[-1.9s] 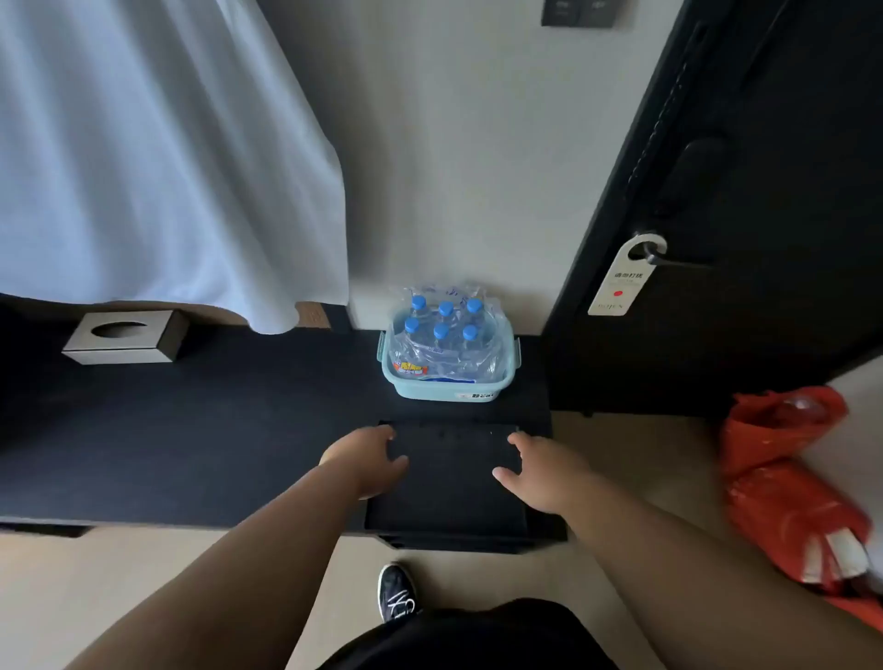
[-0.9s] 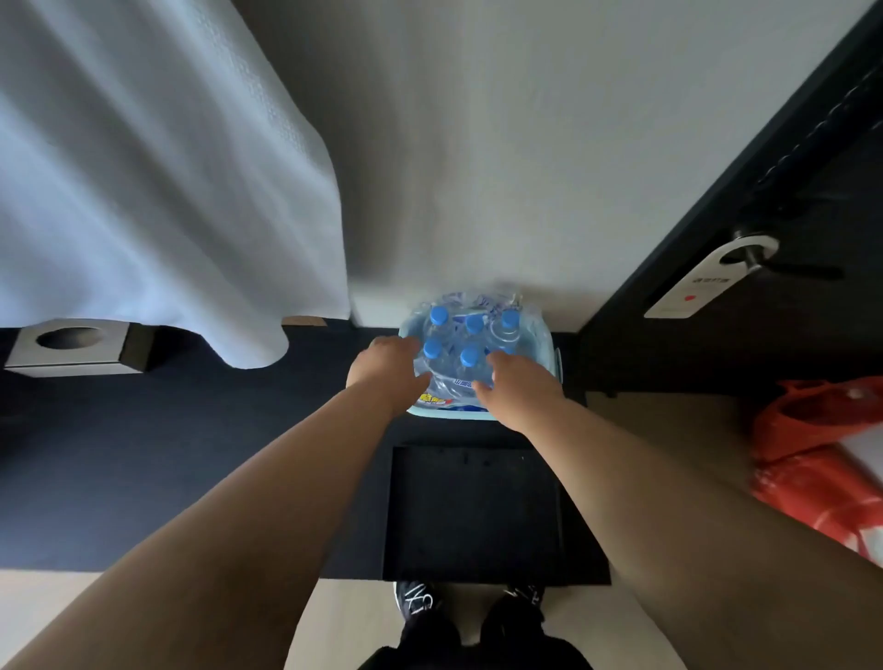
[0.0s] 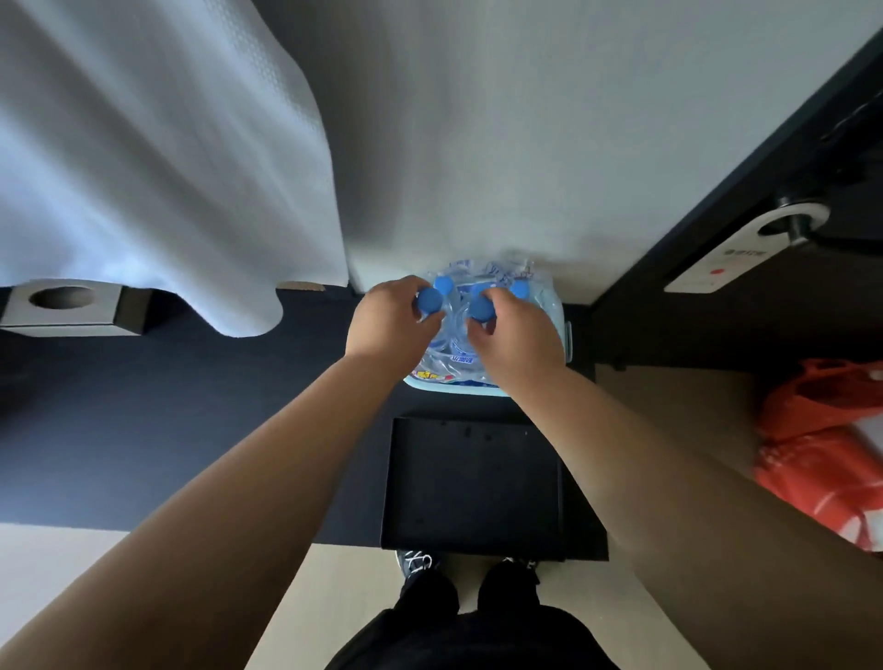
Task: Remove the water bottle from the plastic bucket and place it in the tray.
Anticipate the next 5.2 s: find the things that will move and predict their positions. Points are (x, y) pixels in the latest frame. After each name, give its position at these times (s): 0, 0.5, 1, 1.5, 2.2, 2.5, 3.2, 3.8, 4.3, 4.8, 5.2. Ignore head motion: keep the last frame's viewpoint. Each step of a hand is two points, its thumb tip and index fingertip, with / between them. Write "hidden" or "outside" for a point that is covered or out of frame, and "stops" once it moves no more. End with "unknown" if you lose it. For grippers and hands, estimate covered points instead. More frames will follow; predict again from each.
clear water bottle with blue cap: (432, 329) (423, 380) (407, 497) (405, 488) (402, 490) (412, 489) stops
clear water bottle with blue cap: (477, 332) (476, 378) (449, 496) (441, 489) (438, 490) (447, 495) stops
clear water bottle with blue cap: (444, 290) (444, 290) (444, 290) (444, 290) (444, 290) (444, 290) (448, 304) (450, 308) (448, 303) (470, 394) (487, 477)
clear water bottle with blue cap: (479, 293) (479, 293) (479, 293) (479, 293) (479, 293) (479, 293) (479, 305) (475, 312) (490, 306) (519, 404) (531, 488)
left hand: (434, 312)/(429, 300) (430, 351)/(420, 338) (416, 462)/(410, 459) (422, 427)/(405, 435) (412, 431)/(398, 439) (416, 392)/(397, 394) (456, 297)/(443, 285) (447, 293)/(441, 296) (456, 273)/(442, 259) (491, 356)/(472, 349) (507, 439)/(488, 440)
right hand: (473, 315)/(483, 304) (470, 352)/(484, 338) (445, 465)/(452, 460) (437, 429)/(449, 444) (450, 441)/(466, 456) (468, 402)/(482, 410) (485, 299)/(488, 287) (477, 294)/(484, 293) (494, 279)/(503, 262) (514, 367)/(529, 351) (527, 453)/(545, 456)

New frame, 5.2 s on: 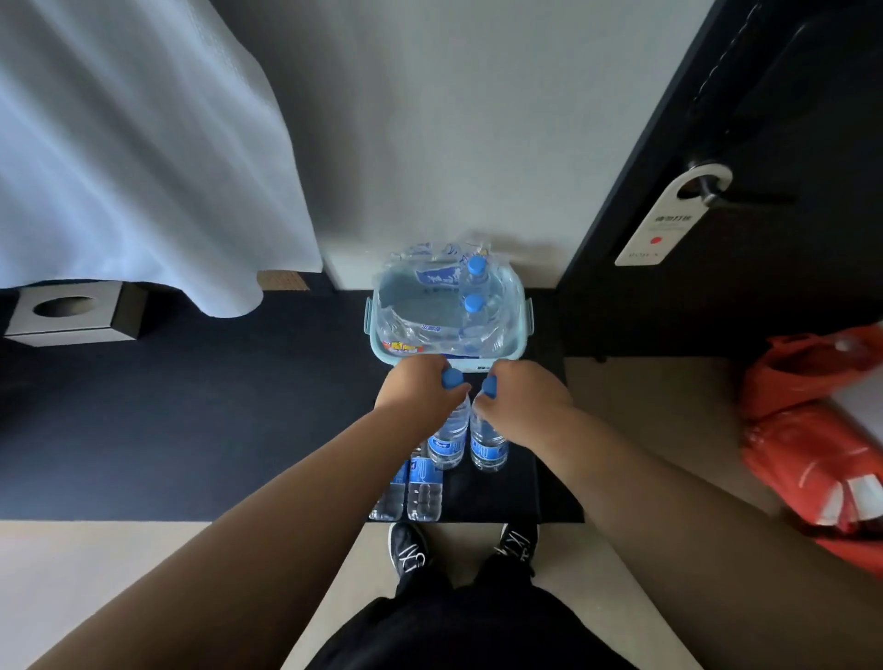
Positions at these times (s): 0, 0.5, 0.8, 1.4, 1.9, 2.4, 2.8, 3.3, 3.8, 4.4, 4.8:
clear water bottle with blue cap: (448, 424) (454, 477) (449, 471) (452, 464) stops
clear water bottle with blue cap: (488, 430) (488, 477) (484, 470) stops
clear water bottle with blue cap: (475, 278) (475, 278) (475, 278) (475, 278) (475, 278) (474, 269) (475, 281) (455, 292) (447, 288) (439, 418) (437, 460)
clear water bottle with blue cap: (473, 319) (473, 319) (473, 319) (473, 319) (473, 319) (475, 311) (473, 316) (485, 308) (490, 278) (507, 405) (528, 463)
left hand: (463, 385)/(447, 388) (465, 425)/(446, 429) (461, 412)/(439, 418) (454, 414)/(438, 419) (440, 339)/(429, 344) (467, 266)/(463, 254) (478, 277)/(478, 263) (459, 284)/(455, 274) (456, 263)/(442, 256) (445, 395)/(431, 395) (444, 422)/(429, 425)
right hand: (480, 395)/(496, 395) (484, 432)/(494, 431) (477, 416)/(486, 419) (480, 424)/(489, 431) (491, 341)/(497, 350) (468, 301)/(483, 287) (463, 308)/(476, 301) (475, 299)/(484, 296) (487, 255)/(502, 250) (507, 383)/(522, 385) (524, 437)/(531, 435)

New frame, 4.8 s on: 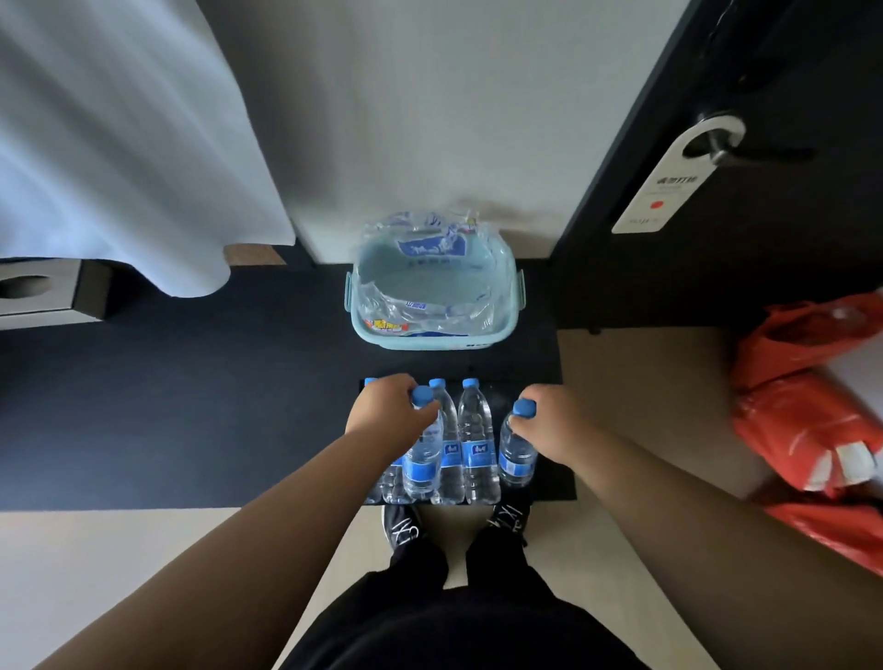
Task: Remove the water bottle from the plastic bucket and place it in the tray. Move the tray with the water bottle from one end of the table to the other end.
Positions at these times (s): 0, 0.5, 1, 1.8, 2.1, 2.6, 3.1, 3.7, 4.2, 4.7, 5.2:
clear water bottle with blue cap: (374, 483) (374, 483) (374, 483) (374, 483) (374, 483) (374, 483) (374, 483) (356, 430) (295, 418) (229, 459) (154, 569)
clear water bottle with blue cap: (395, 472) (395, 472) (395, 472) (395, 472) (395, 472) (395, 472) (395, 472) (388, 433) (332, 421) (274, 454) (202, 549)
clear water bottle with blue cap: (447, 449) (447, 449) (447, 449) (447, 449) (447, 449) (447, 449) (447, 449) (446, 433) (403, 417) (361, 428) (282, 492)
clear water bottle with blue cap: (477, 445) (477, 445) (477, 445) (477, 445) (477, 445) (477, 445) (477, 445) (478, 433) (441, 417) (402, 415) (324, 464)
clear water bottle with blue cap: (422, 446) (428, 441) (421, 451) (421, 443) (421, 443) (421, 443) (421, 443) (417, 442) (370, 422) (319, 441) (242, 515)
clear water bottle with blue cap: (519, 446) (517, 449) (510, 442) (509, 438) (509, 438) (509, 438) (509, 438) (516, 424) (485, 405) (449, 391) (361, 427)
black rectangular tray: (453, 441) (453, 441) (453, 441) (453, 441) (453, 441) (453, 441) (446, 441) (438, 428) (392, 419) (346, 432) (269, 506)
left hand: (430, 405)/(413, 410) (442, 381)/(424, 390) (427, 384)/(405, 398) (366, 436)/(351, 442) (361, 434)/(347, 445) (385, 431)/(355, 449) (394, 427)/(351, 442) (383, 420)/(343, 427) (324, 412)/(287, 415) (263, 451)/(218, 457) (174, 558)/(138, 569)
right hand: (515, 419)/(522, 416) (508, 393)/(519, 399) (504, 406)/(519, 415) (532, 437)/(535, 433) (533, 437)/(533, 432) (509, 416)/(529, 442) (494, 420)/(531, 440) (491, 402)/(531, 418) (454, 397)/(508, 381) (411, 386)/(468, 348) (323, 431)/(377, 368)

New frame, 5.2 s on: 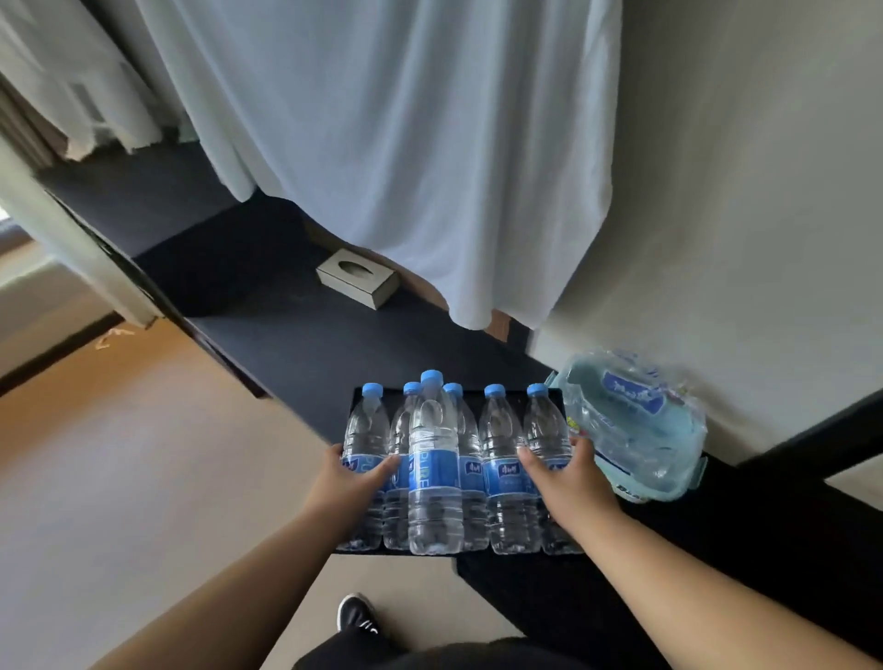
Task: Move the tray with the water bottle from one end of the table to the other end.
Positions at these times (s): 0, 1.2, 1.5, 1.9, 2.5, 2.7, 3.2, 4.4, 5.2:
clear water bottle with blue cap: (364, 459) outside outside outside outside outside outside outside (61, 170)
clear water bottle with blue cap: (400, 467) (22, 513) outside outside outside outside outside outside (83, 189)
clear water bottle with blue cap: (468, 468) (79, 463) (29, 451) (11, 392) outside outside outside (11, 197) (86, 191)
clear water bottle with blue cap: (506, 470) (99, 441) (49, 425) (31, 365) outside outside outside (20, 186) (88, 192)
clear water bottle with blue cap: (435, 464) (38, 483) outside outside outside outside outside outside (67, 174)
clear water bottle with blue cap: (550, 461) (117, 409) (64, 391) (43, 332) (7, 292) outside outside (26, 169) (90, 189)
black rectangular tray: (458, 470) (88, 475) (43, 463) (28, 406) (0, 364) outside outside (31, 219) (110, 212)
left hand: (400, 455)/(358, 452) outside outside outside outside outside outside outside (67, 170)/(76, 183)
right hand: (520, 448)/(567, 437) (123, 417)/(182, 383) (68, 405)/(133, 373) (44, 352)/(98, 328) (4, 310)/(57, 292) outside/(21, 280) outside (36, 184)/(78, 184) (89, 184)/(111, 203)

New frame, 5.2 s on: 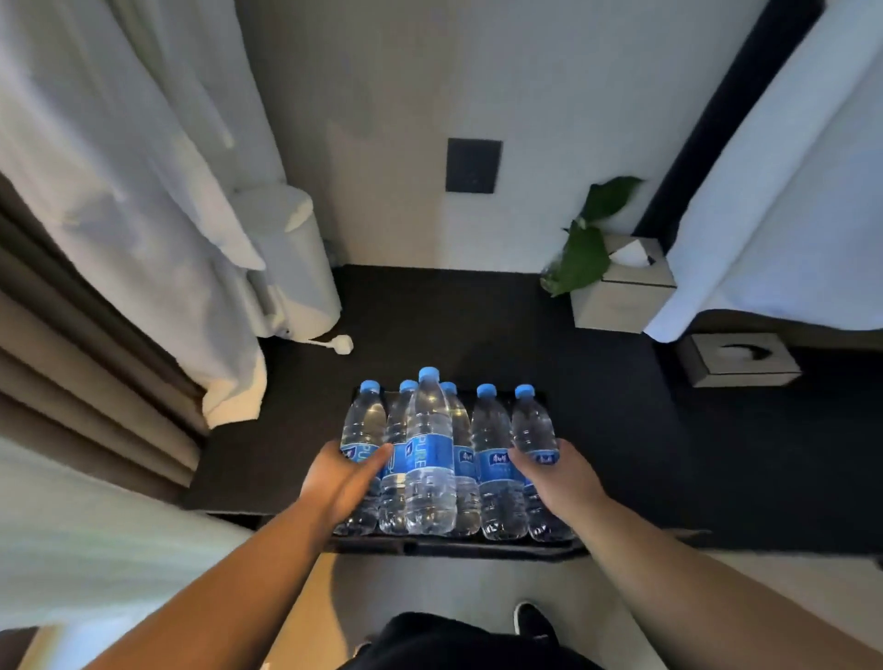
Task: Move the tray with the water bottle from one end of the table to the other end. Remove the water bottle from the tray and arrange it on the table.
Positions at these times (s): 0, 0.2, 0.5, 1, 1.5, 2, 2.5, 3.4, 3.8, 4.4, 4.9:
clear water bottle with blue cap: (362, 452) (370, 434) (366, 427) (370, 440) (370, 440) (373, 452) (366, 445) (388, 274) (398, 251) (399, 241) (398, 235)
clear water bottle with blue cap: (396, 459) (405, 444) (401, 435) (405, 447) stops
clear water bottle with blue cap: (464, 461) (469, 450) stops
clear water bottle with blue cap: (497, 463) (501, 454) (497, 442) (505, 445) stops
clear water bottle with blue cap: (429, 453) (437, 438) (433, 425) (437, 438) (437, 438) (440, 441) (441, 442) (433, 275) (440, 285) (441, 290) (435, 252)
clear water bottle with blue cap: (537, 456) (541, 451) (535, 436) (541, 432) stops
black rectangular tray: (450, 467) (454, 456) (451, 446) (455, 451) stops
left hand: (390, 445)/(372, 456) (397, 427)/(371, 438) (392, 421)/(347, 434) (390, 446)/(351, 457) (389, 436)/(357, 445) (383, 393)/(368, 413) (382, 373)/(363, 397) (400, 246)/(379, 246) (407, 244)/(395, 241) (404, 242)/(399, 236) (409, 237)/(400, 233)
right hand: (509, 449)/(523, 455) (513, 445)/(528, 446) (511, 426)/(529, 431) (513, 427)/(540, 434) (498, 414)/(525, 387) (441, 361)/(458, 386) (418, 364)/(446, 380) (447, 230)/(446, 241) (441, 314)/(454, 299) (445, 347)/(445, 338) (437, 264)/(436, 253)

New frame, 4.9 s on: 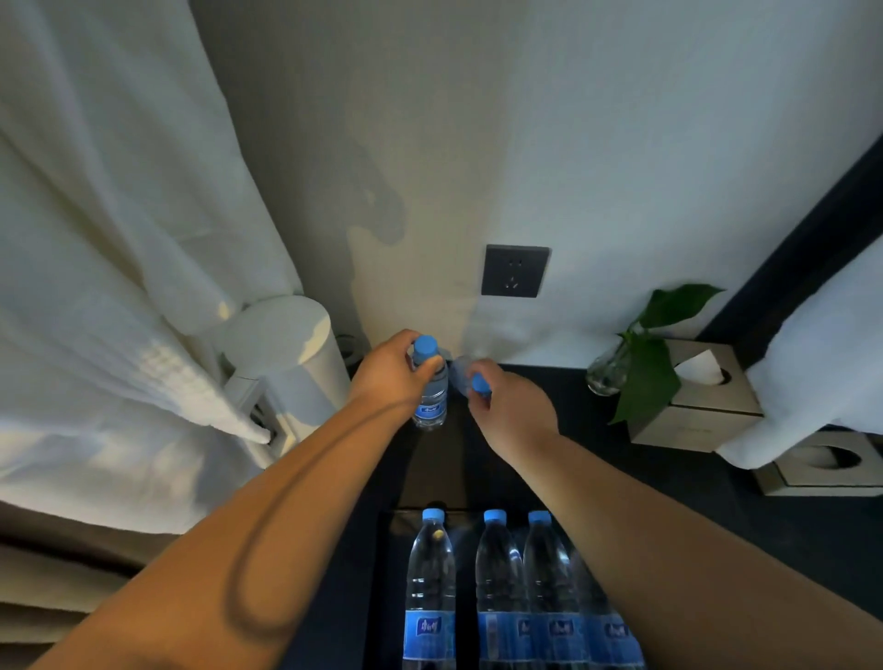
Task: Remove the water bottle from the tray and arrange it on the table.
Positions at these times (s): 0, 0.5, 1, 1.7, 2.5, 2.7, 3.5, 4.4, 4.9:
clear water bottle with blue cap: (429, 387) (429, 384) (430, 367) (437, 376) stops
clear water bottle with blue cap: (430, 601) (430, 601) (430, 601) (430, 601) (442, 579) (438, 535) (426, 419) stops
clear water bottle with blue cap: (502, 602) (502, 602) (502, 602) (502, 602) (503, 594) (500, 529) (512, 397) (514, 377) (514, 377)
clear water bottle with blue cap: (553, 602) (553, 602) (553, 602) (553, 602) (553, 602) (553, 602) (553, 602) (553, 602) (548, 621)
left hand: (438, 357)/(428, 350) (438, 354)/(432, 348) (439, 336)/(427, 334) (441, 432)/(413, 427) (442, 480)/(421, 503) (439, 455)/(424, 467) (429, 385)/(414, 390) (451, 502)/(426, 510) (556, 530)/(522, 550)
right hand: (471, 389)/(470, 376) (470, 335)/(478, 326) (467, 340)/(477, 337) (477, 476)/(498, 486) (478, 492)/(506, 503) (489, 451)/(511, 458) (512, 351)/(524, 351) (540, 466)/(553, 469) (562, 517)/(590, 522)

